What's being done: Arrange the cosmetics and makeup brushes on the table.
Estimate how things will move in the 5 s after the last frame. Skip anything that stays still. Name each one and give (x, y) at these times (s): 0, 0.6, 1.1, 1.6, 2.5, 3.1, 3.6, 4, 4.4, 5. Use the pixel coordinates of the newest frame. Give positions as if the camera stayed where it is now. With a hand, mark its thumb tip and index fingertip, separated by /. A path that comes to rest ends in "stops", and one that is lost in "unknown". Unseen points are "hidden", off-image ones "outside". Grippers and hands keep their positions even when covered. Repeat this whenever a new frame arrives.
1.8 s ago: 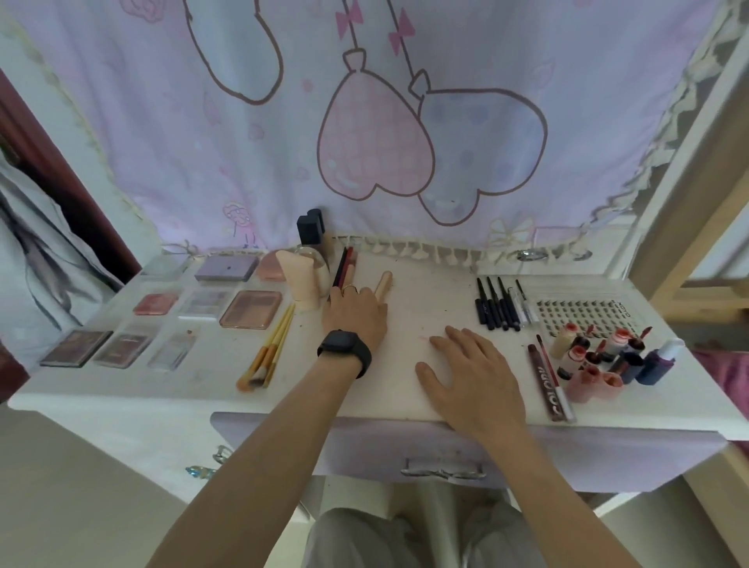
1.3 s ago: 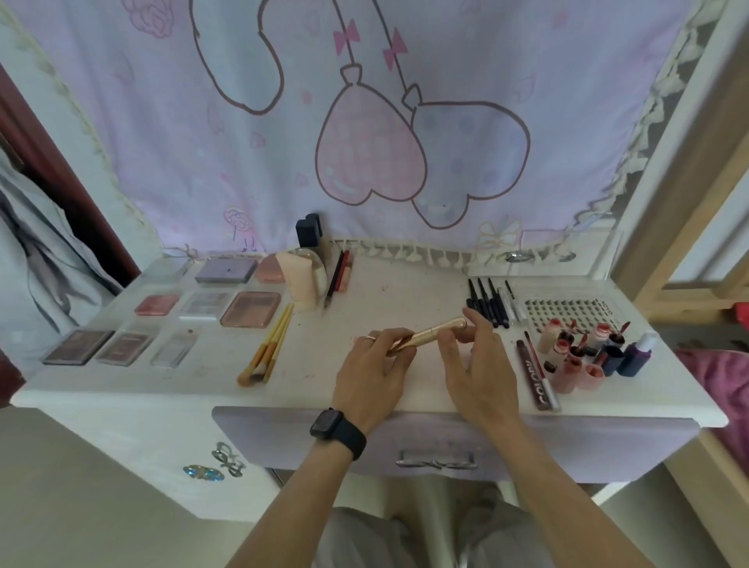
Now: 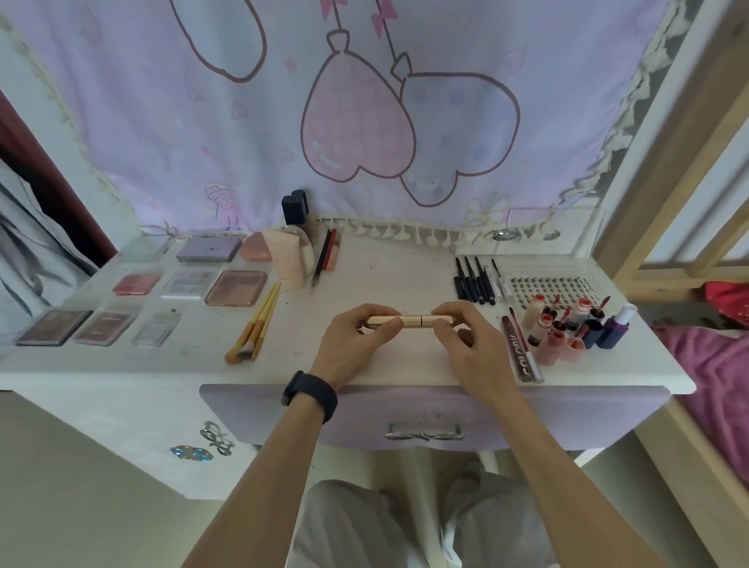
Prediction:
gold mascara tube: (396, 321) (399, 321) (396, 323) (395, 322) (397, 321) (393, 316) (394, 319) (393, 321) (372, 302) (399, 274)
mascara wand with gold cap: (438, 321) (438, 320) (435, 322) (436, 321) (442, 319) (451, 315) (456, 317) (457, 320) (469, 311) (453, 295)
left hand: (399, 319)/(400, 316) (391, 311)/(396, 315) (393, 310)/(397, 317) (389, 310)/(393, 317) (382, 303)/(389, 325) (377, 301)/(381, 322) (378, 303)/(382, 324) (377, 304)/(380, 325) (354, 294)/(364, 311) (399, 283)/(394, 287)
right hand: (437, 321)/(434, 318) (445, 303)/(438, 315) (441, 311)/(437, 320) (439, 312)/(438, 304) (452, 312)/(441, 312) (465, 310)/(454, 304) (472, 313)/(460, 305) (473, 313)/(461, 309) (489, 311)/(477, 304) (444, 312)/(454, 310)

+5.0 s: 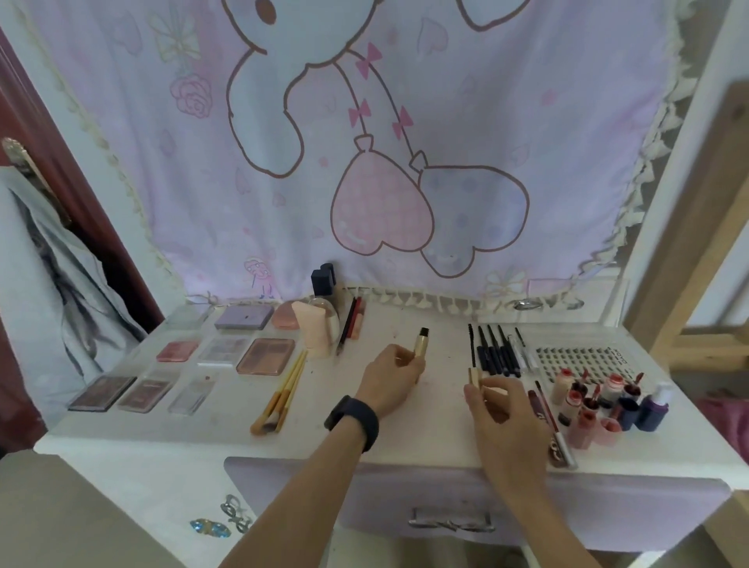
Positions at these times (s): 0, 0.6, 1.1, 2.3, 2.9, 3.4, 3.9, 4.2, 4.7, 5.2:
gold mascara tube: (420, 345) (444, 352) (454, 352) (462, 350) stops
mascara wand with gold cap: (474, 370) (463, 358) (470, 353) stops
pink lip gloss tube: (356, 327) (356, 327) (356, 327) (356, 327) (356, 327) (371, 347) (391, 372) (428, 451) (485, 541) (487, 567)
lip gloss wand with mauve cap: (360, 308) (360, 308) (360, 308) (360, 308) (360, 308) (371, 319) (415, 355) (463, 443) (509, 530) (513, 560)
left hand: (421, 355)/(416, 358) (453, 348)/(438, 374) (456, 344)/(451, 355) (450, 342)/(449, 350) (386, 341)/(374, 330) (366, 336)/(362, 334) (378, 375)/(384, 364) (383, 473)/(412, 437) (479, 521)/(466, 538) (484, 522)/outside
right hand: (466, 388)/(476, 386) (459, 363)/(461, 372) (471, 364)/(468, 359) (476, 364)/(472, 350) (447, 416)/(466, 387) (450, 416)/(467, 392) (454, 406)/(467, 381) (485, 437)/(474, 452) (518, 487)/(480, 521) (537, 520)/(520, 563)

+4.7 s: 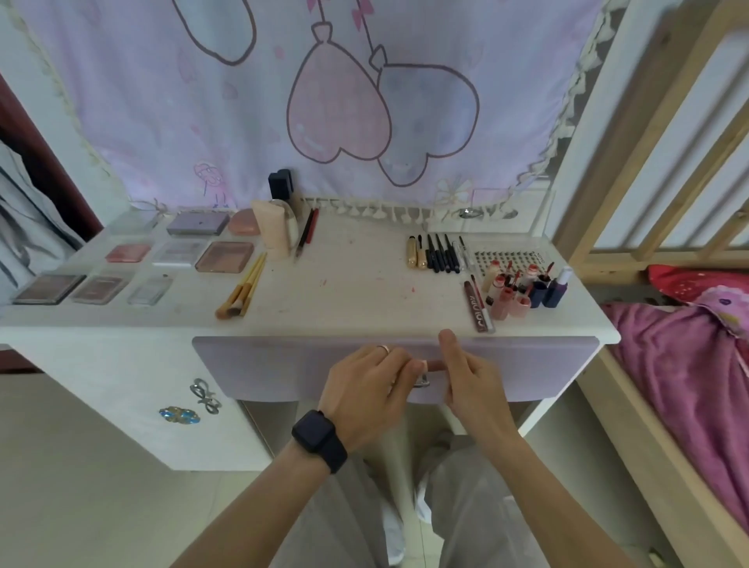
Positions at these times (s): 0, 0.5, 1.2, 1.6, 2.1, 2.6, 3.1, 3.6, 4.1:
pink lip gloss tube: (419, 367) (419, 382) (394, 338) (393, 329) (395, 328) (398, 317) (393, 318) (372, 311) (357, 286)
lip gloss wand with mauve cap: (438, 365) (439, 383) (434, 340) (433, 331) (437, 332) (453, 313) (455, 313) (450, 310) (458, 300)
left hand: (415, 356)/(405, 375) (419, 364)/(401, 398) (409, 336)/(413, 337) (395, 329)/(401, 329) (394, 324)/(400, 327) (399, 311)/(401, 315) (390, 304)/(402, 324) (364, 301)/(381, 318) (358, 286)/(368, 294)
right hand: (447, 331)/(416, 362) (458, 347)/(444, 384) (434, 337)/(439, 325) (433, 325)/(434, 315) (436, 319)/(425, 329) (443, 306)/(439, 308) (441, 311)/(436, 307) (445, 314)/(442, 304) (470, 319)/(465, 304)

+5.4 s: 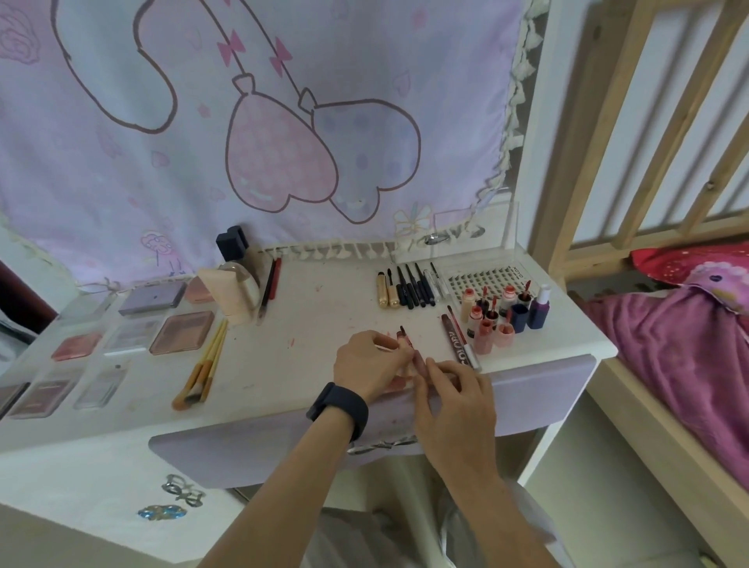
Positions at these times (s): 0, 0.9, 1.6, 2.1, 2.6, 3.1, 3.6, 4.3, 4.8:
pink lip gloss tube: (404, 348) (423, 347) stops
lip gloss wand with mauve cap: (419, 363) (435, 351) (437, 348) (439, 353) (429, 346) stops
red liner pen: (275, 279) (275, 279) (275, 279) (275, 279) (275, 279) (275, 279) (297, 274) (351, 335) (404, 368)
small red pen cap: hidden hidden hidden hidden hidden hidden hidden (303, 347) (358, 389)
left hand: (412, 341)/(400, 345) (436, 341)/(417, 344) (439, 343)/(421, 344) (420, 337)/(407, 337) (303, 314)/(298, 294) (300, 292)/(289, 293) (291, 291)/(289, 288) (301, 349)/(307, 336) (369, 394)/(366, 374)
right hand: (415, 381)/(427, 362) (435, 386)/(444, 367) (438, 379)/(443, 365) (441, 382)/(447, 363) (326, 356)/(327, 329) (318, 357)/(321, 325) (319, 358)/(321, 330) (379, 299)/(378, 348) (407, 350)/(433, 397)

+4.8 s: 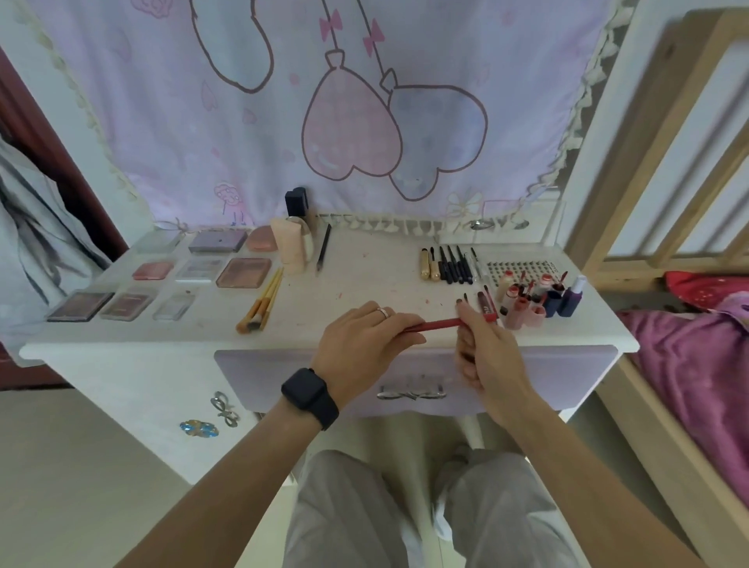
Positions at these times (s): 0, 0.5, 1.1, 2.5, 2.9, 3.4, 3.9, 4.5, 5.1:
red liner pen: (446, 323) (458, 334) (462, 288) (399, 248) (413, 263) stops
small red pen cap: (408, 329) (411, 348) (406, 290) (375, 256) (385, 262) (399, 270) (408, 271) stops
left hand: (421, 331)/(416, 319) (424, 336)/(424, 358) (416, 290)/(415, 293) (380, 257)/(372, 266) (395, 256)/(385, 264) (404, 256)/(400, 263) (414, 256)/(408, 262) (418, 255)/(413, 255) (388, 249)/(384, 249)
right hand: (454, 305)/(473, 344) (461, 315)/(475, 361) (488, 292)/(478, 316) (410, 259)/(408, 258) (403, 301)/(410, 295) (398, 321)/(400, 317) stops

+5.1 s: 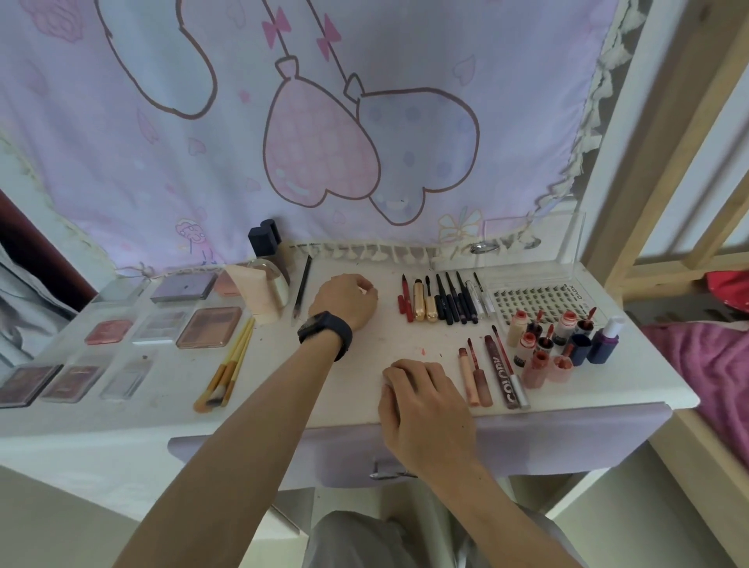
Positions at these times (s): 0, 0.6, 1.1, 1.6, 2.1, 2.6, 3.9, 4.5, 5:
long black makeup pencil: (302, 286) (312, 288) (343, 316) (337, 353) (386, 386) (387, 438) (347, 389) (357, 344) (375, 296)
clear pencil cap: hidden hidden (350, 370) (424, 369) (463, 417) (469, 441) (408, 398) (403, 345) (401, 334)
left hand: (373, 286)/(369, 284) (309, 309)/(306, 313) (346, 330)/(346, 342) (362, 362)/(363, 356) (344, 386)/(295, 374) (444, 443)/(432, 434) (317, 356)/(333, 348) (355, 342)/(359, 337) (385, 286)/(373, 287)
right hand: (387, 387)/(389, 378) (387, 389)/(390, 376) (389, 388)/(390, 379) (463, 365)/(420, 399) (467, 400)/(467, 453) (474, 408)/(487, 495) (420, 404)/(400, 429) (411, 351)/(398, 371) (411, 339)/(401, 362)

